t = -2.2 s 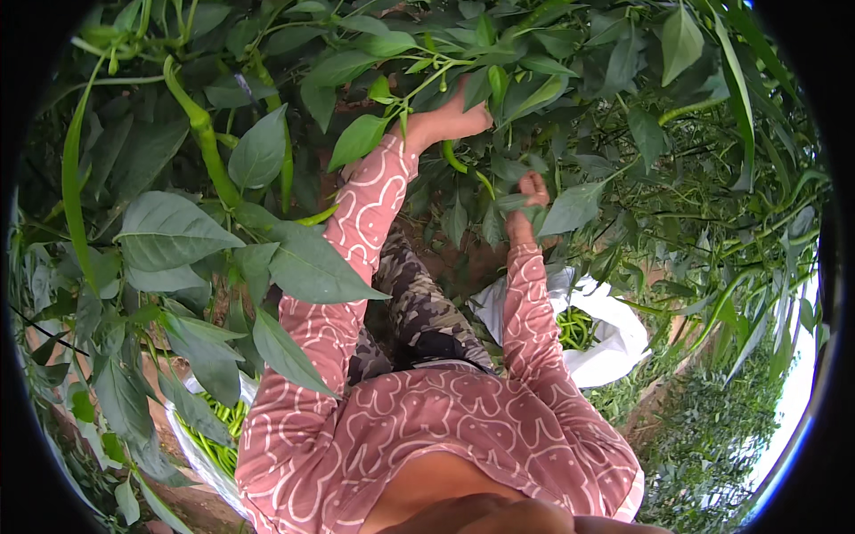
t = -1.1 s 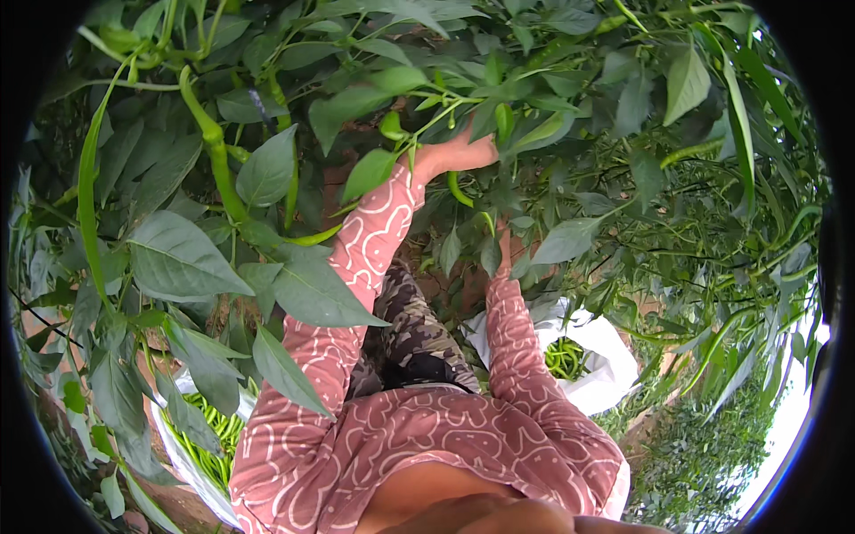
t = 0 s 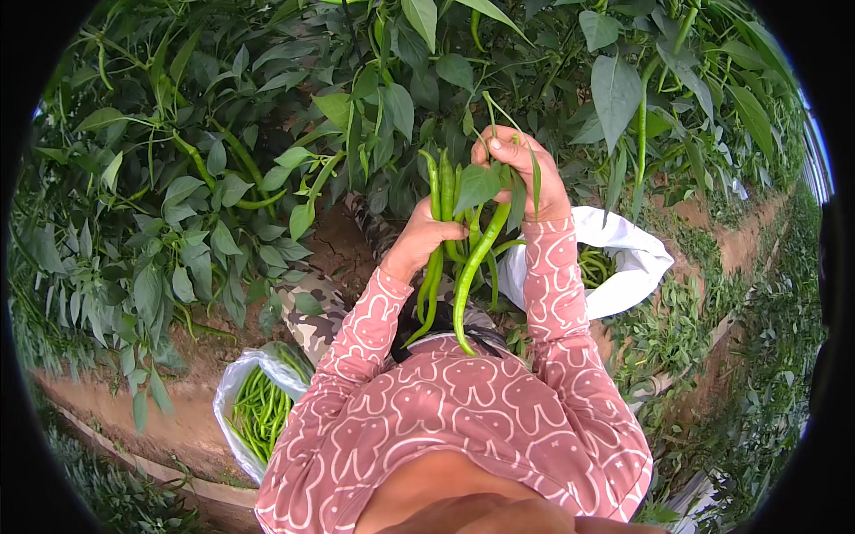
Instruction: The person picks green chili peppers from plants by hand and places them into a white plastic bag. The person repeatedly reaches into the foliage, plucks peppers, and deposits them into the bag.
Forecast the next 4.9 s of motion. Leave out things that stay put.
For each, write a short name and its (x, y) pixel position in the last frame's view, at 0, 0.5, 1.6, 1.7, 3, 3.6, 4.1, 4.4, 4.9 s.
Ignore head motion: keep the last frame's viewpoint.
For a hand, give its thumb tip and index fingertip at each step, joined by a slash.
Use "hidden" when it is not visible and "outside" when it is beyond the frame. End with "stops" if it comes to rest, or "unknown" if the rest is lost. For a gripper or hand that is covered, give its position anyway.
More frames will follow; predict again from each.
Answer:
large bunch of green chili peppers: (441, 227) (421, 237) (421, 238) (421, 247) (234, 352) (271, 473) (314, 475) stops
clear plastic bag of green chilies: (262, 411) (262, 411) (262, 411) (262, 411) (262, 411) (262, 411) (262, 411) (262, 411) (248, 487)
left hand: (465, 232)/(473, 201) (445, 241)/(452, 207) (430, 245)/(419, 213) (426, 262)/(418, 230) (271, 354)/(217, 338) (271, 434)/(273, 432) (312, 468)/(313, 469) (313, 474)/(319, 474) (321, 513)/(320, 519)
right hand: (494, 143)/(484, 155) (459, 122)/(453, 129) (476, 156)/(482, 165) (502, 145)/(509, 153) (308, 416)/(235, 324) (302, 436)/(286, 420) (260, 417)/(249, 413) (303, 408)/(287, 405) (334, 395)/(335, 392)

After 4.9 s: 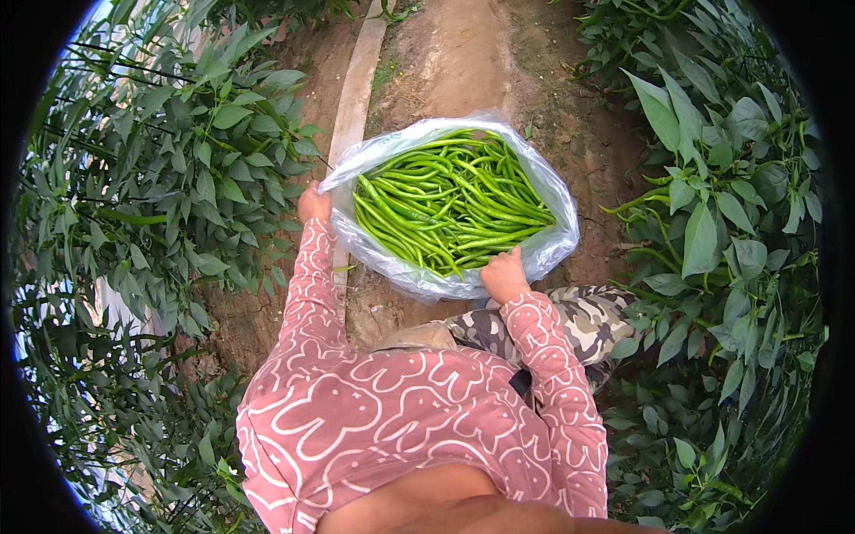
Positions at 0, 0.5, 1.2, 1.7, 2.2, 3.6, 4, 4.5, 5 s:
clear plastic bag of green chilies: (450, 204) (473, 204) (503, 242) (560, 189) stops
left hand: (332, 192)/(322, 186) (372, 202)/(369, 184) (470, 205)/(476, 193) (681, 476)/(699, 479) (737, 424)/(754, 427) stops
right hand: (490, 276)/(492, 277) (509, 260)/(516, 268) (560, 315)/(561, 310) (621, 478)/(626, 477) (624, 474)/(632, 473) (637, 476)/(641, 475) (545, 429)/(546, 429) (674, 431)/(674, 436) (569, 409)/(568, 411)

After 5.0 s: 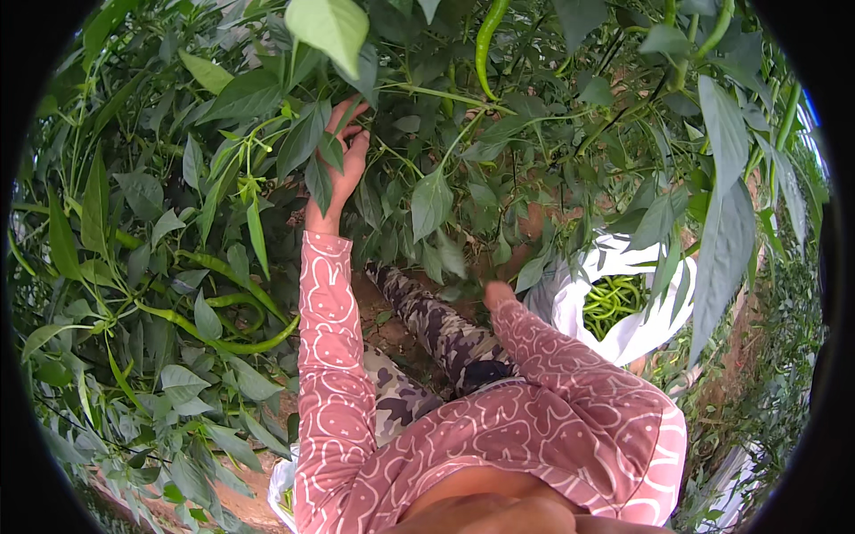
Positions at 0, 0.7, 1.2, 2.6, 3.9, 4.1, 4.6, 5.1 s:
short green chili pepper: hidden hidden hidden (439, 229) (462, 238) (466, 248) (476, 271) (485, 293)
left hand: (364, 134)/(351, 98) (370, 135)/(365, 97) (371, 139)/(372, 109) (370, 140)/(363, 104) (374, 168)/(377, 136) (353, 178)/(370, 159) (396, 225)/(402, 222) (370, 113)/(366, 98)
right hand: (483, 296)/(486, 294) (448, 72)/(456, 66) (483, 81)/(476, 69) (475, 141)/(471, 167) (454, 208)/(456, 201) (442, 180)/(446, 173) (493, 221)/(491, 214) (458, 271)/(460, 262)

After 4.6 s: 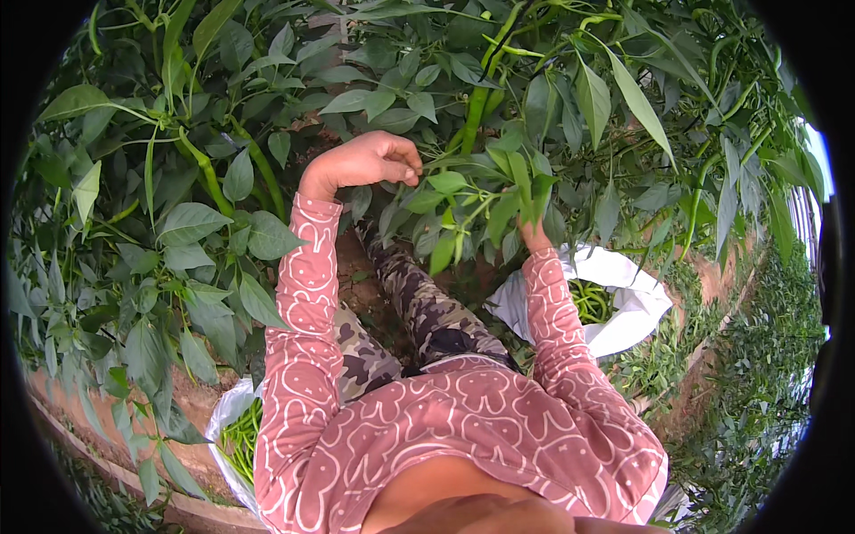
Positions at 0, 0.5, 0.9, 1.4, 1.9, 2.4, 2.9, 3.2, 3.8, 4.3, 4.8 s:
short green chili pepper: (475, 244) (478, 268) hidden hidden hidden hidden hidden hidden hidden hidden hidden
small bunch of long green chili peppers: hidden hidden hidden hidden hidden hidden (508, 157) (452, 173) (338, 252) (336, 311) (500, 115)
left hand: (409, 175)/(416, 173) (422, 53)/(422, 36) (477, 6)/outside outside outside (441, 44)/(437, 29) (466, 47)/(465, 40) (430, 31)/(419, 33) (332, 154)/(339, 162) (289, 241)/(276, 208) (359, 146)/(372, 136)
right hand: (501, 199)/(500, 191) (457, 239)/(460, 230) (392, 285)/(395, 273) (471, 50)/(475, 46) (530, 48)/(531, 43) (463, 76)/(467, 72) (533, 45)/(522, 51) (501, 44)/(493, 46) (562, 274)/(566, 258) (344, 322)/(327, 318) (495, 105)/(496, 118)

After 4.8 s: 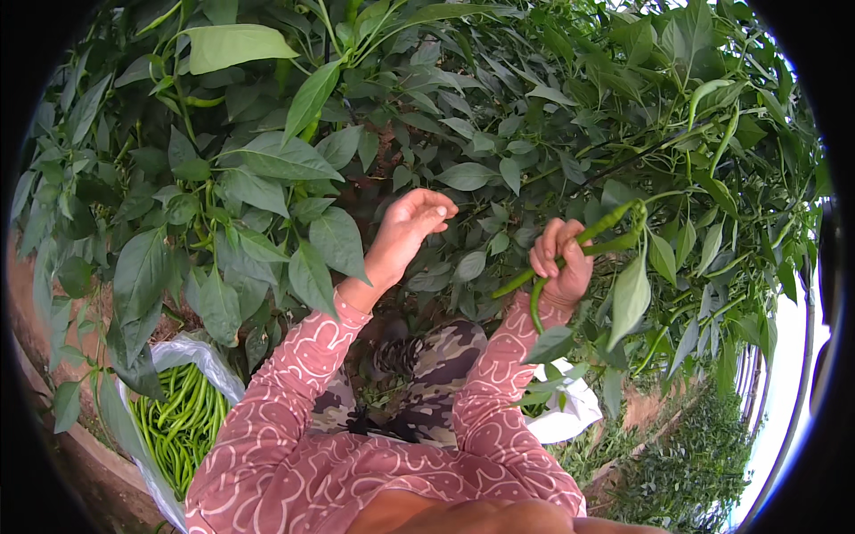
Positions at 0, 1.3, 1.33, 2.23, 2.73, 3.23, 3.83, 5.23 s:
small bunch of long green chili peppers: (568, 250) (589, 271) (591, 269) (435, 235) (559, 235) (572, 247) (582, 250) (591, 253)
slender green chili pepper: hidden hidden hidden (372, 289) (559, 223) (568, 238) (578, 233) (594, 243)
left hand: (442, 208)/(453, 204) (368, 325)/(369, 316) (369, 290)/(368, 285) (357, 182)/(374, 177) (471, 211)/(463, 191) (447, 212)/(440, 203) (468, 271)/(464, 249) (407, 333)/(407, 320)
right hand: (571, 242)/(561, 248) (592, 252)/(598, 241) (592, 252)/(598, 240) (418, 254)/(443, 247) (544, 224)/(569, 217) (553, 235)/(580, 232) (562, 241)/(583, 246) (575, 257)/(610, 212)

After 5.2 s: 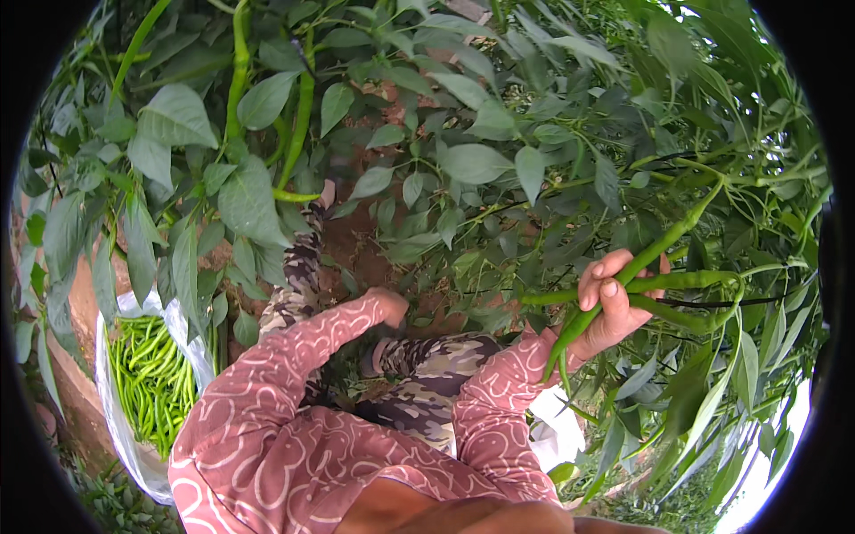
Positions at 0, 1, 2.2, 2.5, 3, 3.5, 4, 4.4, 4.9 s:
small bunch of long green chili peppers: (628, 280) (632, 293) (620, 287) (628, 292) (630, 294) (597, 257) (478, 194) (595, 232) (587, 222)
slender green chili pepper: (633, 270) (636, 281) (624, 273) (631, 277) (635, 286) (600, 245) hidden hidden hidden
left hand: (402, 321)/(406, 307) (397, 330)/(405, 312) (560, 156)/(569, 140) (617, 139)/(617, 132) (605, 131)/(612, 131) (235, 319)/(234, 309) (357, 265)/(356, 249) (490, 231)/(485, 213) (498, 218)/(493, 212)
right hand: (608, 282)/(658, 236) (614, 288)/(658, 252) (599, 280)/(646, 242) (606, 282)/(653, 248) (616, 285)/(658, 250) (590, 237)/(617, 217) (463, 175)/(474, 162) (588, 201)/(604, 185) (576, 194)/(597, 178)

